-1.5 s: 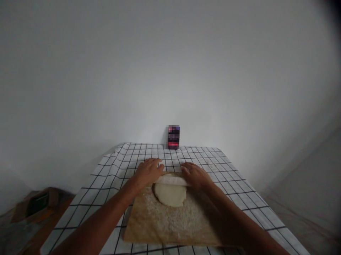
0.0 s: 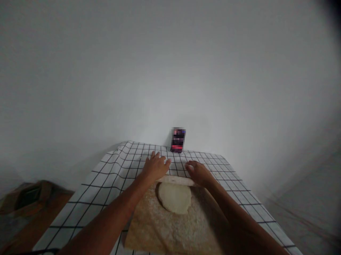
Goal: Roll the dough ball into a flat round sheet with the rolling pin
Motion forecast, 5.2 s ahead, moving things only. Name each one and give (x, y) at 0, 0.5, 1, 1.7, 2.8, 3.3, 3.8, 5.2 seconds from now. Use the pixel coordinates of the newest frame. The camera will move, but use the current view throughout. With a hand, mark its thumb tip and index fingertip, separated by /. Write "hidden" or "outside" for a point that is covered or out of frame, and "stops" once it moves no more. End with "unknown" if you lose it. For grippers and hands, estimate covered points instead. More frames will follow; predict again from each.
wooden rolling pin: (176, 181) (177, 188) (175, 190) (175, 181) (174, 182) (178, 200) (177, 183) (182, 183)
left hand: (169, 164)/(168, 161) (169, 175)/(168, 175) (163, 178)/(164, 173) (163, 169)/(162, 169) (169, 165)/(166, 160) (166, 190)/(168, 179) unknown
right hand: (186, 164)/(185, 165) (192, 181)/(187, 179) (191, 181)/(188, 179) (187, 171)/(185, 174) (193, 177)/(188, 172) (194, 199)/(189, 191) (191, 173)/(188, 175) (190, 171)/(187, 172)

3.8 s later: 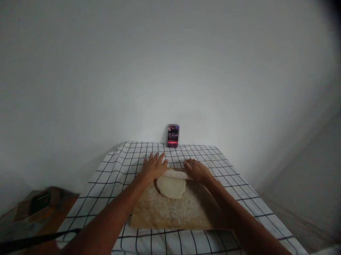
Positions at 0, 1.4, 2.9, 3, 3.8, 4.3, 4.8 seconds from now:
wooden rolling pin: (174, 174) (179, 174) (175, 177) (175, 181) (175, 202) (174, 184) (175, 191)
right hand: (185, 164)/(184, 167) (185, 162)/(183, 164) (185, 169)/(184, 172) (186, 176)/(184, 173) (189, 207)/(188, 197) (187, 177)/(184, 177) (189, 186)/(184, 179)

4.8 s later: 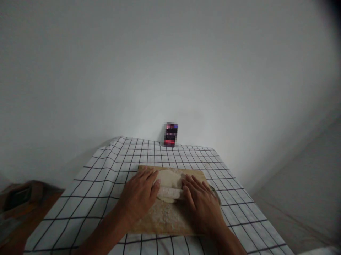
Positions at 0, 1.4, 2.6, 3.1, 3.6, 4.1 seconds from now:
wooden rolling pin: (170, 193) (172, 196) (177, 178) (192, 169) (199, 178) (198, 182)
flat round dough: (169, 183) (169, 183) hidden (168, 191) (170, 185) (166, 187)
left hand: (158, 181)/(161, 173) (160, 194)/(161, 182) unknown
right hand: (185, 188)/(180, 180) (181, 199)/(179, 185) (193, 193)/(190, 190) (204, 189)/(197, 190) (212, 185)/(227, 199) (209, 184)/(219, 196)

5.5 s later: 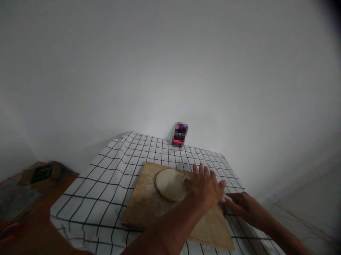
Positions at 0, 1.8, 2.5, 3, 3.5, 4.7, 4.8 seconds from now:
wooden rolling pin: (207, 191) (209, 194) (204, 202) (204, 185) (204, 189) (177, 177) (176, 179)
left hand: (227, 182)/(213, 172) (227, 186)/(212, 174) (216, 200)/(210, 192) (210, 170)/(200, 165) (212, 185)/(202, 181) (168, 156)/(166, 160) (169, 161)/(169, 161)

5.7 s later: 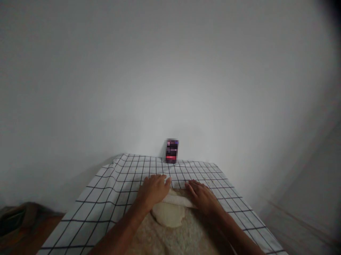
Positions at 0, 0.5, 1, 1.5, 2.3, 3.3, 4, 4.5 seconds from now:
wooden rolling pin: (176, 200) (176, 207) (174, 204) (176, 203) (195, 187) (175, 193) (177, 205) (177, 204)
right hand: (187, 186)/(184, 187) (190, 197)/(185, 192) (192, 207)/(186, 202) (182, 185)/(179, 187) (204, 203)/(200, 198) (187, 182)/(184, 187) (191, 193)/(186, 191) (193, 202)/(187, 200)

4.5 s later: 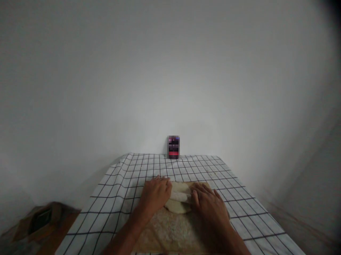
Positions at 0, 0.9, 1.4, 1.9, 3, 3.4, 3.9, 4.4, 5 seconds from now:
wooden rolling pin: (180, 196) (176, 191) (175, 199) (176, 190) (177, 189) (178, 211) (177, 215) (181, 204) (179, 204)
left hand: (169, 184)/(170, 183) (167, 180)/(164, 174) (166, 191)/(166, 184) unknown
right hand: (194, 194)/(190, 192) (186, 181)/(186, 185) (185, 193)/(181, 188) (187, 184)/(184, 183) (183, 176)/(182, 178) (191, 212)/(187, 200) (189, 205)/(185, 194) (184, 181)/(185, 189) (185, 182)/(184, 186)

